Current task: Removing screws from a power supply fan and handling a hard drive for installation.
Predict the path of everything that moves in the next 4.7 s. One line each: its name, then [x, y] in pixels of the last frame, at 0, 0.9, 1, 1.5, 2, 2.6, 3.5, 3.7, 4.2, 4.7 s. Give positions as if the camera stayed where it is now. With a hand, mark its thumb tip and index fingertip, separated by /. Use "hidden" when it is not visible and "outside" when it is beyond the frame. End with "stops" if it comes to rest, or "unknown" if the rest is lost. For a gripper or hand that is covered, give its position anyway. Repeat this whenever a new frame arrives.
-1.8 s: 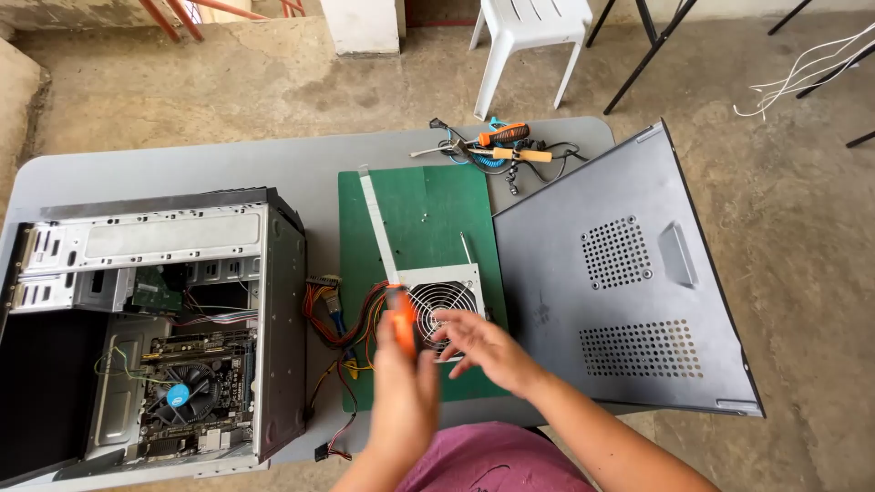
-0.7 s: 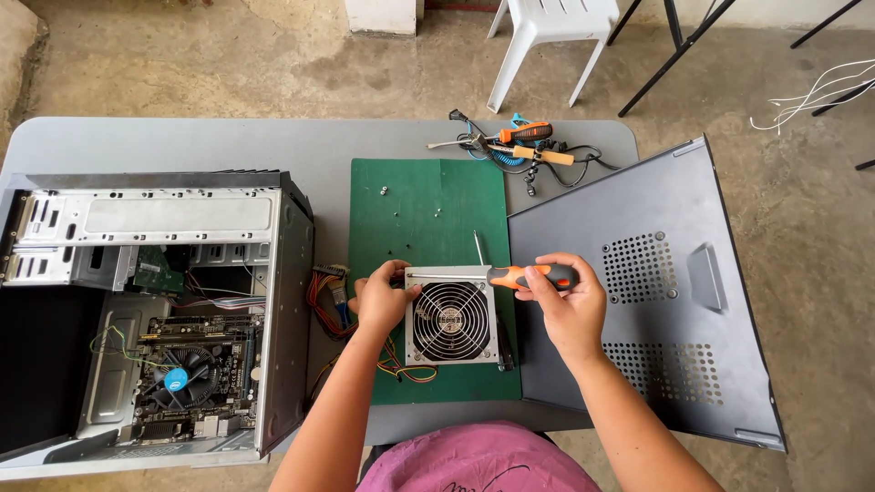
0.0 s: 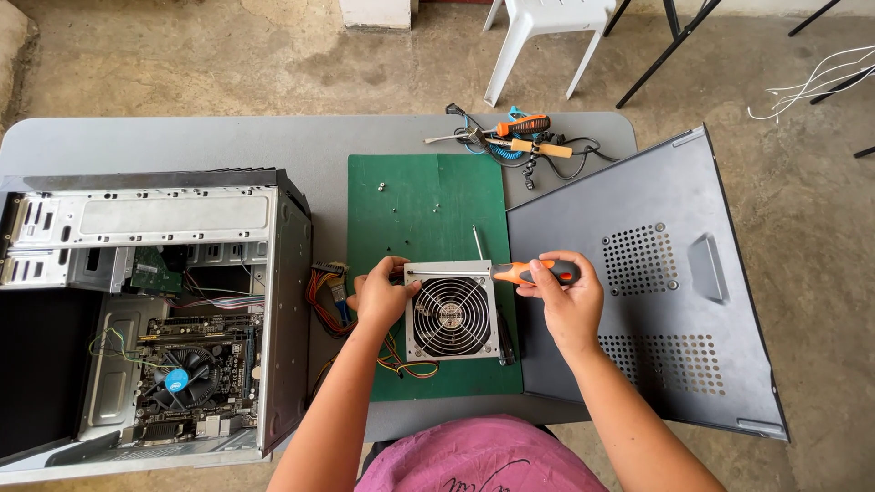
long orange and gray screwdriver: [511, 275] [510, 270] [509, 270] [511, 270] [513, 268] [512, 269] [486, 263] [450, 249] [398, 247] [405, 239]
left hand: [420, 285]/[409, 267] [421, 286]/[410, 265] [421, 286]/[409, 265] [421, 285]/[408, 262] [421, 286]/[406, 262] [404, 278]/[404, 256] [404, 281]/[404, 264] [408, 283]/[408, 256] [413, 265]/[395, 272] [419, 269]/[407, 265]
right hand: [535, 262]/[542, 259] [531, 258]/[538, 254] [531, 257]/[538, 254] [532, 257]/[539, 255] [535, 257]/[542, 254] [536, 256]/[543, 253] [503, 255]/[528, 240] [446, 252]/[457, 215] [406, 257]/[389, 241] [396, 241]/[403, 206]

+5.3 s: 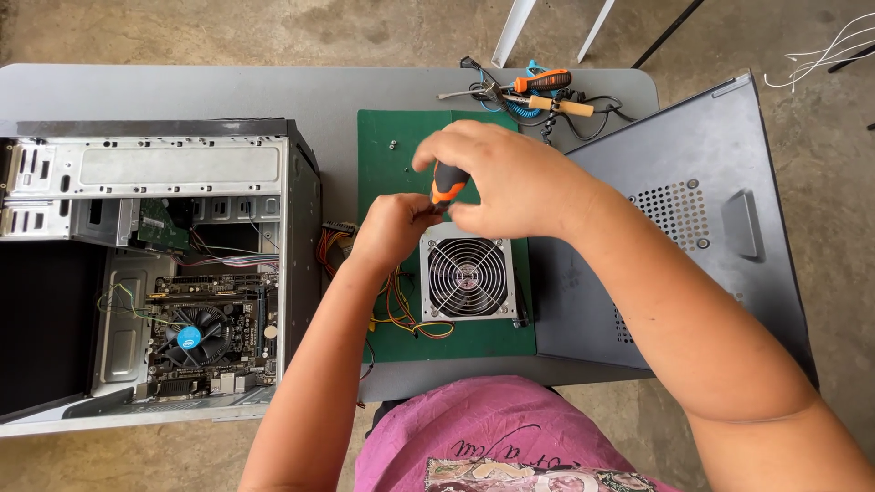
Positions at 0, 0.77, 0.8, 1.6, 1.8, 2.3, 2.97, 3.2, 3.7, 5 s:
long orange and gray screwdriver: [444, 189] [462, 177] [461, 177] [477, 186] [489, 185] [522, 181] [540, 187] [545, 189] [551, 197] [609, 211]
left hand: [438, 218]/[430, 221] [431, 280]/[415, 278] [430, 281]/[415, 277] [425, 285]/[415, 277] [429, 284]/[414, 275] [436, 283]/[420, 280] [432, 254]/[418, 247] [426, 243]/[421, 239] [425, 243]/[422, 241] [339, 182]/[338, 186]
right hand: [463, 213]/[425, 174] [456, 190]/[459, 137] [454, 191]/[459, 137] [467, 182]/[484, 147] [487, 174]/[508, 148] [531, 165]/[557, 145] [561, 161]/[585, 146] [564, 165]/[587, 149] [567, 179]/[589, 166] [627, 205]/[658, 188]

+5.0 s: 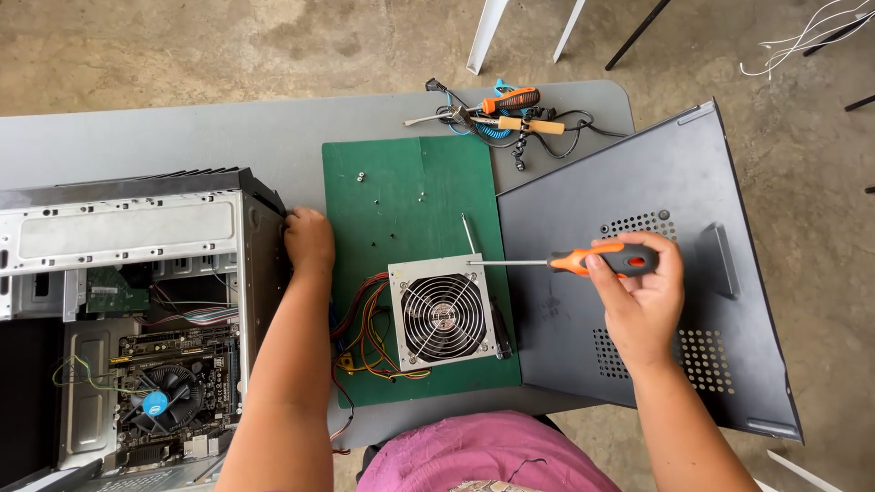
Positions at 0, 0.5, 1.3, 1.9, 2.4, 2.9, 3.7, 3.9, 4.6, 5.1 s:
long orange and gray screwdriver: [574, 261] [588, 264] [592, 289] [587, 299] [608, 348] [614, 349] [618, 349] [614, 352] [537, 387] [544, 388]
left hand: [307, 219]/[307, 223] [304, 225]/[306, 233] [416, 214]/[418, 209] [434, 245]/[421, 262] [430, 247]/[422, 265] [429, 247]/[422, 265] [427, 247]/[417, 271] [427, 247]/[419, 268] [535, 404]/[536, 406] [536, 382]/[540, 368]
right hand: [592, 255]/[623, 236] [610, 259]/[640, 242] [614, 289]/[646, 273] [612, 295]/[643, 279] [634, 330]/[661, 318] [643, 334]/[668, 323] [651, 335]/[675, 327] [641, 343]/[669, 329] [601, 417]/[548, 429] [554, 404]/[539, 377]

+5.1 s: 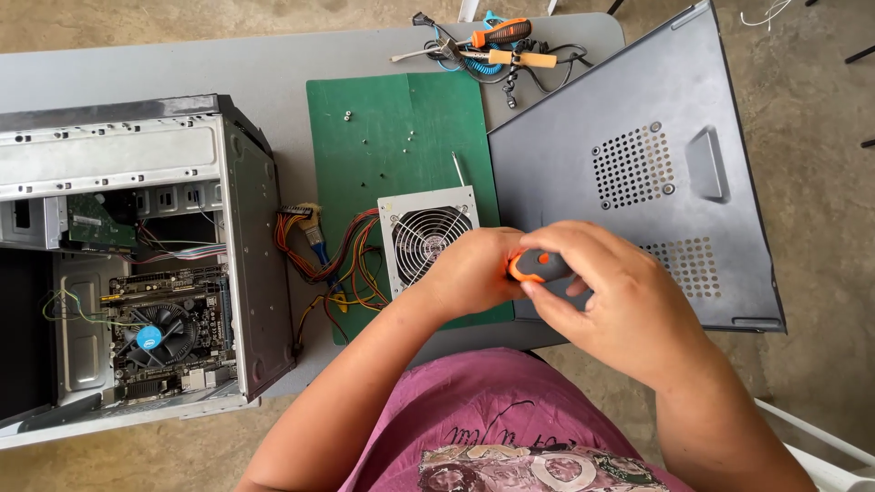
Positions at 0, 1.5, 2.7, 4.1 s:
long orange and gray screwdriver: [530, 267] [557, 247] [550, 277] [533, 265]
left hand: [525, 288]/[529, 273] [562, 280]/[528, 263] [533, 297]/[533, 282] [522, 288]/[530, 279]
right hand: [541, 283]/[524, 253] [557, 250]/[566, 222] [535, 296]/[548, 258] [585, 280]/[541, 286]

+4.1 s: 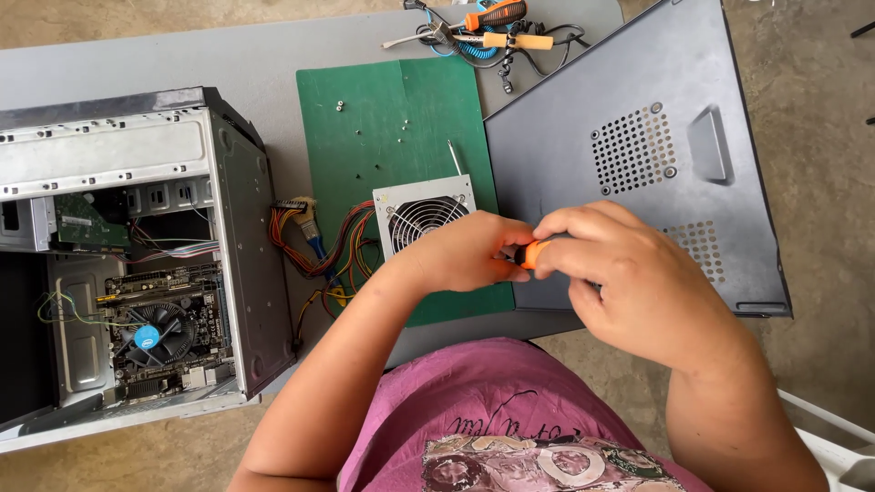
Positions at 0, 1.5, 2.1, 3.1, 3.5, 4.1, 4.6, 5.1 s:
long orange and gray screwdriver: [533, 254] [616, 237] [627, 204] [606, 181] [474, 219] [432, 228] [435, 220] [418, 265]
small silver screw: hidden hidden [462, 227] [420, 177] [401, 153] stops
left hand: [522, 278]/[531, 268] [469, 277]/[483, 224] [454, 232]/[463, 227] [452, 148]/[456, 142] [441, 266]/[436, 279] [437, 274]/[446, 274] [439, 270]/[442, 279] [430, 281]/[404, 285]
right hand: [587, 269]/[541, 276] [631, 225]/[676, 198] [649, 194]/[703, 166] [625, 175]/[658, 150] [472, 215]/[496, 179] [421, 221]/[435, 183] [431, 226]/[439, 177] [413, 291]/[397, 272]

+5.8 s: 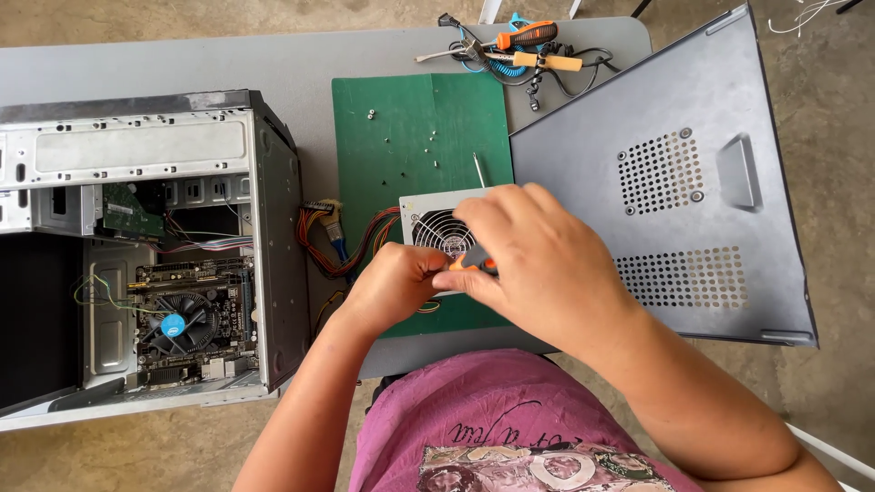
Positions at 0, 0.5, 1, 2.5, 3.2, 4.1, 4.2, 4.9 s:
long orange and gray screwdriver: [469, 261] [467, 264] [469, 250] [465, 266] [478, 252] [607, 210] [622, 207] [652, 201]
left hand: [441, 275]/[420, 289] [435, 280]/[410, 286] [436, 275]/[436, 275] [461, 294]/[433, 279] [460, 279]/[436, 277] [424, 289]/[419, 292] [427, 288]/[418, 292] [420, 168]/[407, 175]
right hand: [438, 286]/[464, 220] [442, 286]/[460, 224] [447, 276]/[466, 213] [495, 278]/[462, 258] [472, 272]/[469, 223] [613, 215]/[649, 181] [628, 209]/[674, 178] [667, 196]/[697, 175]

